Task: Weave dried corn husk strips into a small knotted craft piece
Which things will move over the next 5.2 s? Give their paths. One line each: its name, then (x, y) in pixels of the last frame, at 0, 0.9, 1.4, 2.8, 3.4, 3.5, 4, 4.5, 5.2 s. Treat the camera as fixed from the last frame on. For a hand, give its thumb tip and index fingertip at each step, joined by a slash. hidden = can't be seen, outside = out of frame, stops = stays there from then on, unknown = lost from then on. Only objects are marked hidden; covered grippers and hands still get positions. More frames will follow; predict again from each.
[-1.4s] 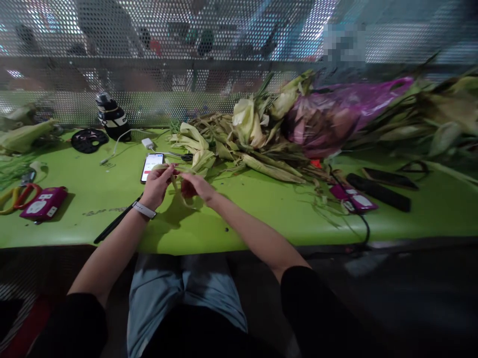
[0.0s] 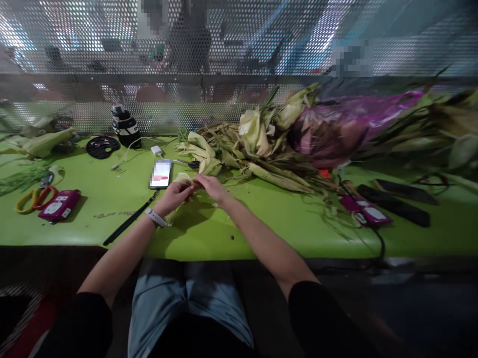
woven corn husk strips: (188, 183) (193, 184) (194, 185) (197, 186) (196, 182) (192, 181) (183, 182) (187, 183) (191, 181)
left hand: (198, 187)/(194, 194) (198, 188)/(195, 196) (199, 191)/(197, 196) (201, 190)/(203, 196) (192, 181)/(195, 184) (186, 175)/(189, 177) (185, 178)/(184, 170) (184, 183)/(188, 177) (187, 178)/(188, 177)
right hand: (194, 173)/(194, 183) (192, 176)/(195, 181) (193, 176)/(195, 178) (192, 173)/(199, 188) (206, 162)/(206, 160) (203, 166)/(204, 172) (183, 195)/(185, 195) (193, 184)/(192, 187) (190, 180)/(193, 181)

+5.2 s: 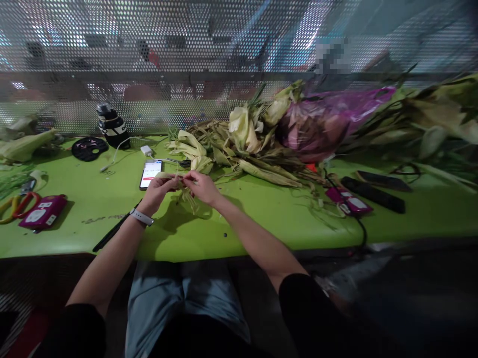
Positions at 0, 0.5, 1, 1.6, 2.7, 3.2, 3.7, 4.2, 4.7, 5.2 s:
woven corn husk strips: (181, 182) (171, 180) (184, 182) (183, 180) (184, 185) (186, 183) (188, 181) (187, 181) (185, 183) (182, 188)
left hand: (177, 179)/(179, 178) (170, 174)/(167, 174) (184, 193)/(187, 188) (181, 182)/(181, 184) (187, 194)/(190, 192) (186, 190)/(186, 191) (184, 186)/(183, 187) (186, 190)/(187, 191) (187, 191)/(185, 191) (187, 194)/(186, 191)
right hand: (180, 181)/(184, 182) (178, 190)/(182, 192) (183, 175)/(188, 180) (185, 175)/(187, 184) (183, 179)/(184, 171) (190, 168)/(193, 175) (191, 174)/(192, 178) (191, 171)/(193, 173) (187, 173)/(191, 178) (183, 187)/(185, 190)

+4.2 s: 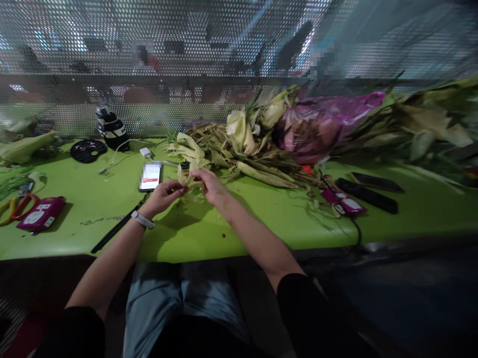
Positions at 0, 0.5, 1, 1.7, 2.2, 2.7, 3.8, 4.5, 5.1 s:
left hand: (185, 192)/(186, 192) (186, 192)/(184, 193) (186, 195)/(185, 192) (178, 193)/(188, 189) (182, 191)/(183, 184) (184, 192)/(186, 186) (185, 190)/(186, 193) (187, 191)/(192, 185) (189, 194)/(189, 194)
right hand: (190, 173)/(192, 174) (187, 175)/(190, 180) (182, 189)/(184, 191) (181, 189)/(188, 181) (188, 185)/(187, 177) unknown

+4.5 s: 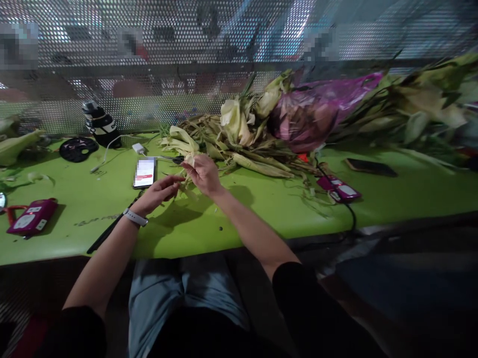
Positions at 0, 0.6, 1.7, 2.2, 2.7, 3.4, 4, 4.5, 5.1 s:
woven corn husk strips: (185, 178) (181, 184) (169, 180) (169, 179) (175, 179) (181, 180) (182, 183) (179, 181) (175, 181)
left hand: (181, 187)/(186, 180) (184, 190)/(183, 189) (169, 174)/(167, 178) (165, 170)/(165, 172) (174, 175)/(173, 177) (182, 186)/(180, 181) (187, 196)/(183, 193) (184, 192)/(182, 189) (182, 186)/(178, 185)
right hand: (182, 166)/(185, 171) (175, 172)/(183, 181) (169, 182)/(180, 184) (172, 182)/(179, 183) (175, 169)/(183, 182) (178, 168)/(186, 175) (180, 164)/(190, 173) (175, 169)/(182, 181) (176, 174)/(177, 170)

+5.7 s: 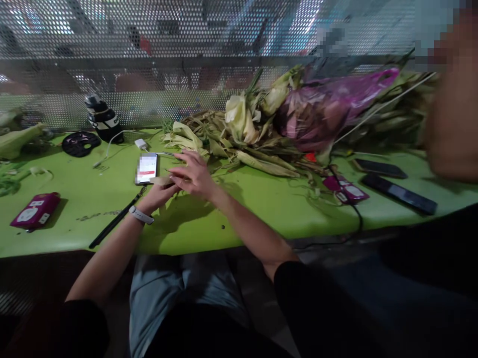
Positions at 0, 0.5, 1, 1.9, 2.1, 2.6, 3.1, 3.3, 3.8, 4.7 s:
woven corn husk strips: (168, 181) (179, 180) (183, 176) (181, 175) (180, 177) (178, 176) (174, 176) (171, 179) (173, 180) (182, 180)
left hand: (183, 184)/(181, 185) (190, 191)/(185, 195) (186, 178)/(186, 187) (179, 175)/(182, 182) (171, 169)/(177, 174) (178, 172)/(173, 180) (164, 163)/(171, 169) (172, 169)/(175, 170) (175, 173)/(176, 173) (185, 180)/(180, 192)
right hand: (174, 176)/(170, 171) (169, 178)/(168, 180) (182, 170)/(184, 175) (187, 164)/(190, 163) (184, 165)/(189, 171) (182, 174)/(187, 182) (180, 169)/(184, 173) (168, 188)/(170, 190) (168, 193)/(172, 199) (179, 164)/(187, 179)

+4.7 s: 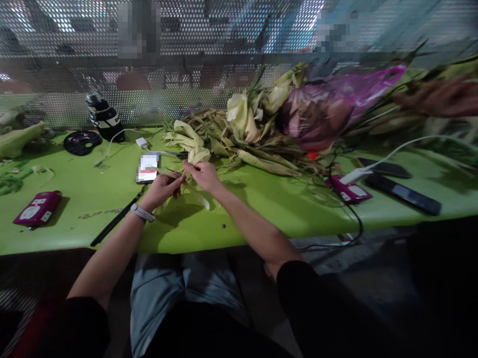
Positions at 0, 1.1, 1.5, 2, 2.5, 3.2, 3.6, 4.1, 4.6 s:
woven corn husk strips: (184, 179) (189, 183) (185, 178) (186, 182) (173, 176) (173, 181) (174, 176) (173, 177) (185, 185)
left hand: (187, 179)/(181, 191) (196, 189)/(189, 195) (185, 177)/(188, 186) (188, 180)/(185, 187) (176, 170)/(180, 170) (175, 172)/(177, 172) (170, 166)/(174, 173) (174, 169)/(170, 176) (193, 190)/(188, 188)
right hand: (181, 163)/(189, 178) (178, 166)/(177, 168) (181, 167)/(184, 173) (181, 165)/(191, 170) (173, 183)/(179, 187) (168, 193)/(174, 197) (180, 175)/(181, 169) (175, 182)/(179, 188) (175, 173)/(177, 173)

